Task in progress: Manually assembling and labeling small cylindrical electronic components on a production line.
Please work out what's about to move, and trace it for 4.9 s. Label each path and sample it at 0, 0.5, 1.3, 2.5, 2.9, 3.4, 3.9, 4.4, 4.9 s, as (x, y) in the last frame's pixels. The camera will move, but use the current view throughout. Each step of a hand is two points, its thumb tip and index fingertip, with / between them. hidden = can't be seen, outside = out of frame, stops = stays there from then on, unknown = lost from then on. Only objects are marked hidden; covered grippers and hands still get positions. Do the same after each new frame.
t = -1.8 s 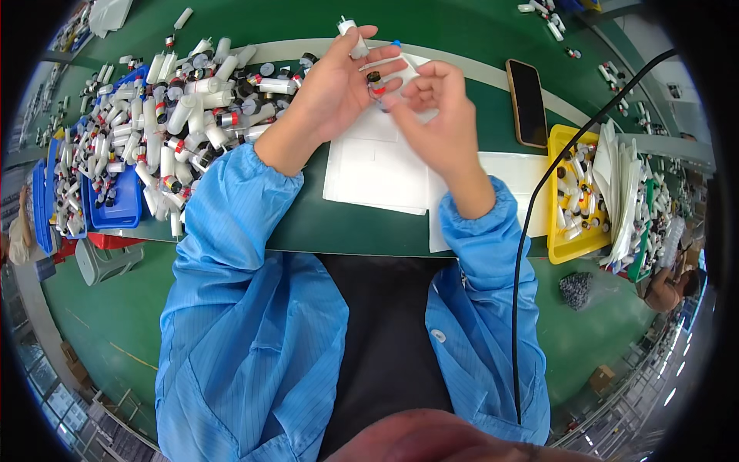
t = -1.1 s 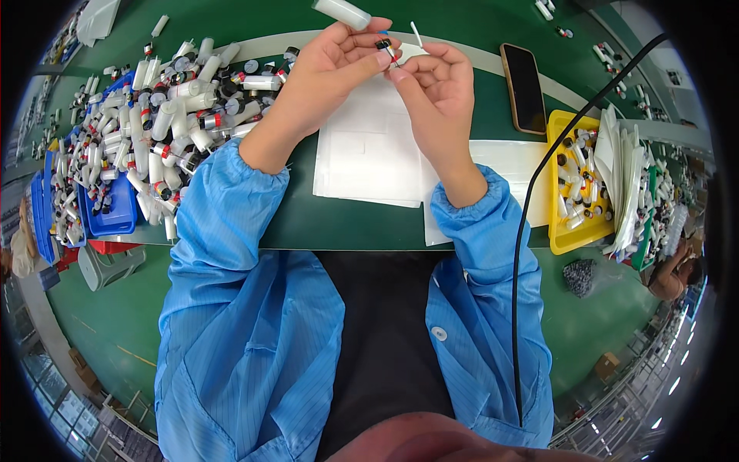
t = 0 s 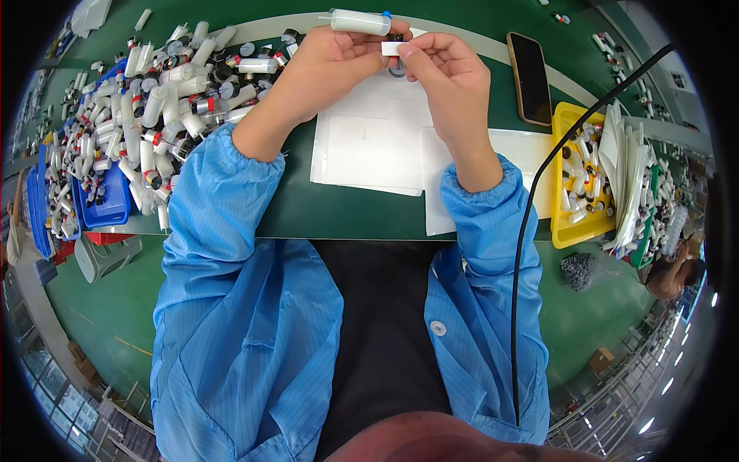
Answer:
white cylindrical component with wired caps: (360, 22) (360, 23) outside hidden hidden hidden hidden hidden hidden
white cylindrical component with wired caps: hidden hidden hidden hidden (363, 11) outside outside (360, 10) (351, 24)
small white label: hidden hidden hidden (414, 94) (424, 60) (439, 12) (430, 35) (407, 47) (404, 49)
left hand: (393, 52)/(406, 29) (399, 54)/(407, 34) outside unknown
right hand: (407, 50)/(409, 43) (412, 51)/(411, 44) (405, 112)/(400, 92) (416, 97)/(420, 92) (416, 77)/(426, 61) (395, 58)/(440, 28) (437, 49)/(446, 37) (425, 48)/(422, 42) (414, 54)/(425, 41)

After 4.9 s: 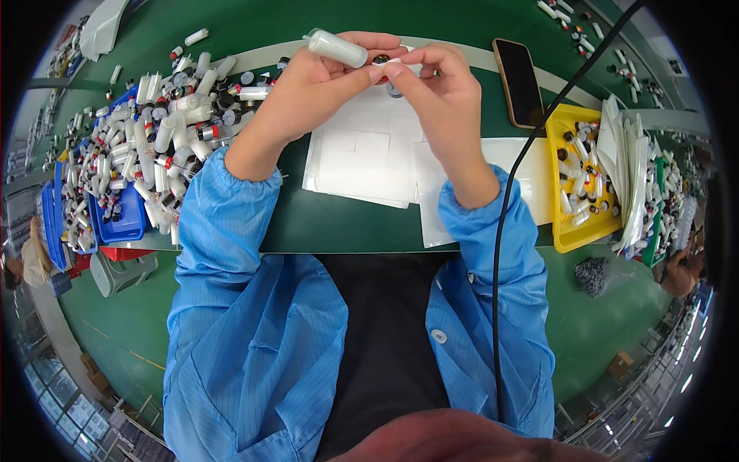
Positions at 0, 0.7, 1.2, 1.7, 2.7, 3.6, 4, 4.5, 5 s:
white cylindrical component with wired caps: (337, 49) (182, 48) stops
white cylindrical component with wired caps: hidden outside outside outside (325, 10) (323, 21) (345, 34) (338, 70) (326, 71)
small white label: hidden hidden hidden hidden (368, 31) (401, 55) (375, 75) stops
left hand: (379, 71)/(393, 41) (271, 14)/(272, 1) outside outside (316, 21)/(349, 20) (359, 59)/(369, 28) (367, 74)/(378, 38) (363, 79)/(382, 49) (375, 80)/(393, 50)
right hand: (392, 71)/(402, 58) (399, 133)/(397, 131) (418, 136)/(414, 127) (408, 132)/(404, 120) (357, 101)/(381, 52) (400, 74)/(414, 58) (388, 80)/(391, 71) (392, 80)/(391, 73) (392, 84)/(400, 53)

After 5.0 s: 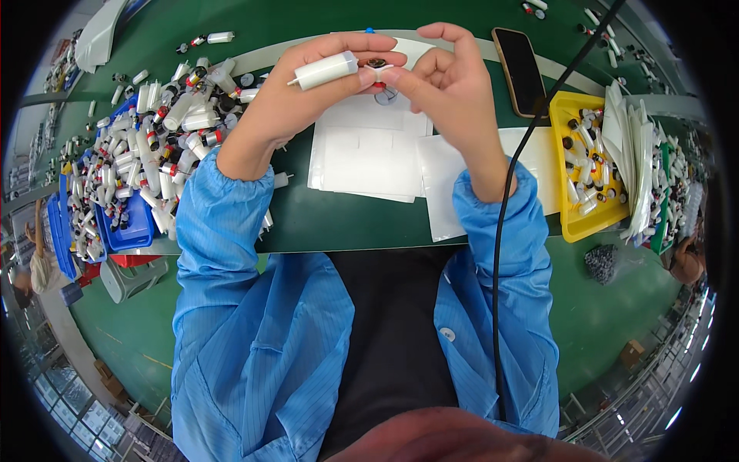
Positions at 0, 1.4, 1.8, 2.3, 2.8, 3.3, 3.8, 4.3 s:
white cylindrical component with wired caps: (326, 70) (231, 18) stops
white cylindrical component with wired caps: hidden outside outside (364, 17) (329, 17) (319, 19) (337, 30) (354, 45)
small white label: hidden hidden outside (425, 13) (424, 16) (409, 40) (388, 56) (391, 56)
left hand: (377, 77)/(394, 45) outside outside (396, 62)/(409, 47) (382, 62)/(390, 33) (368, 45)/(378, 21) (371, 53)/(388, 35) (380, 66)/(397, 49)
right hand: (395, 79)/(401, 47) (414, 125)/(416, 95) (370, 90)/(423, 19) (376, 87)/(423, 28) (387, 74)/(426, 28) (418, 56)/(424, 42) (407, 58)/(403, 49) (400, 60)/(402, 54)

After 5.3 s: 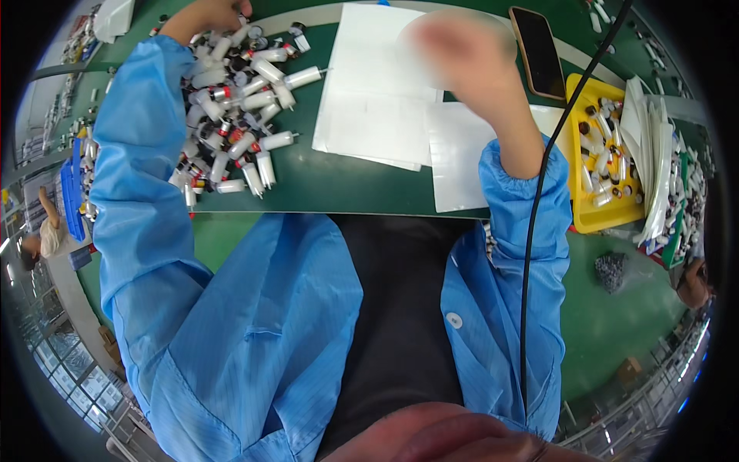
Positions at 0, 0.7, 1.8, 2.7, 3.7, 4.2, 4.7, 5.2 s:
white cylindrical component with wired caps: hidden outside outside (324, 19) (345, 25) (344, 26) outside outside
small white label: hidden hidden outside outside (393, 26) (390, 22) hidden hidden
left hand: (234, 25)/(242, 14) outside outside (378, 22)/outside (386, 37)/(401, 16) (391, 29)/(402, 6) outside outside
right hand: (426, 48)/(425, 40) (441, 96)/(445, 86) (375, 42)/outside (398, 33)/(424, 3) (406, 27)/(407, 20) (406, 25)/(408, 9) (351, 94)/(350, 74) (345, 121)/(335, 106)

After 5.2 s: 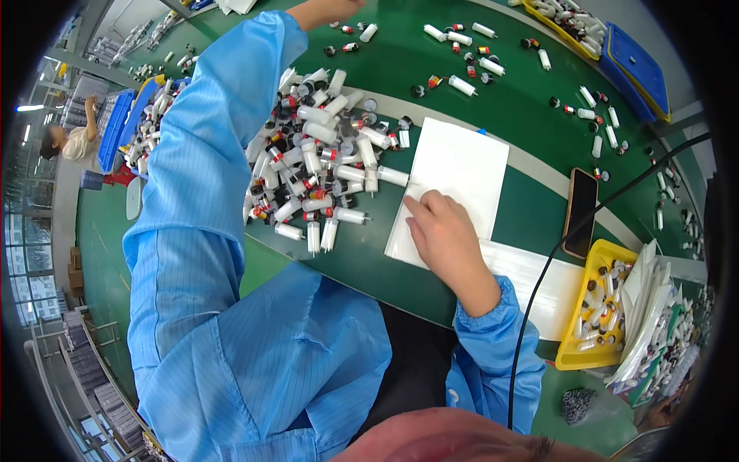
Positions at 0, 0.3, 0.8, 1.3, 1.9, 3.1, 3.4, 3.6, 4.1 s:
white cylindrical component with wired caps: (368, 32) (368, 32) (364, 27) (383, 48) (521, 164) (471, 119) (482, 134) (482, 140) (475, 153)
small white label: hidden hidden hidden (456, 172) (560, 135) (524, 161) (495, 174) stops
left hand: (360, 19)/(358, 9) (363, 46)/(362, 18) (349, 36)/(350, 34) (365, 4)/(376, 8) (504, 175)/(516, 181) (484, 151)/(495, 130) (483, 161)/(500, 143) (481, 166)/(498, 149) (487, 176)/(502, 162)
right hand: (414, 224)/(412, 208) (417, 224)/(419, 206) (421, 225)/(428, 210) (449, 197)/(466, 180) (512, 173)/(561, 143) (520, 176)/(530, 165) (506, 180)/(508, 171) (503, 178)/(505, 170) (501, 176)/(502, 171)

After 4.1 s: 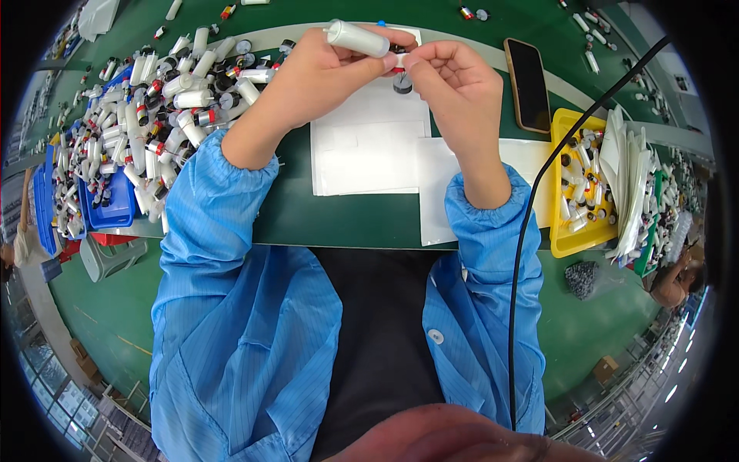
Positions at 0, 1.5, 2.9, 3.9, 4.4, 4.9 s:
white cylindrical component with wired caps: (358, 38) (218, 4) stops
left hand: (392, 64)/(407, 43) outside (137, 43)/(153, 14) unknown
right hand: (410, 59)/(411, 53) (372, 90)/(382, 91) (394, 64)/(396, 64) (351, 144)/(343, 128) (350, 134)/(354, 124) (347, 130)/(350, 121)

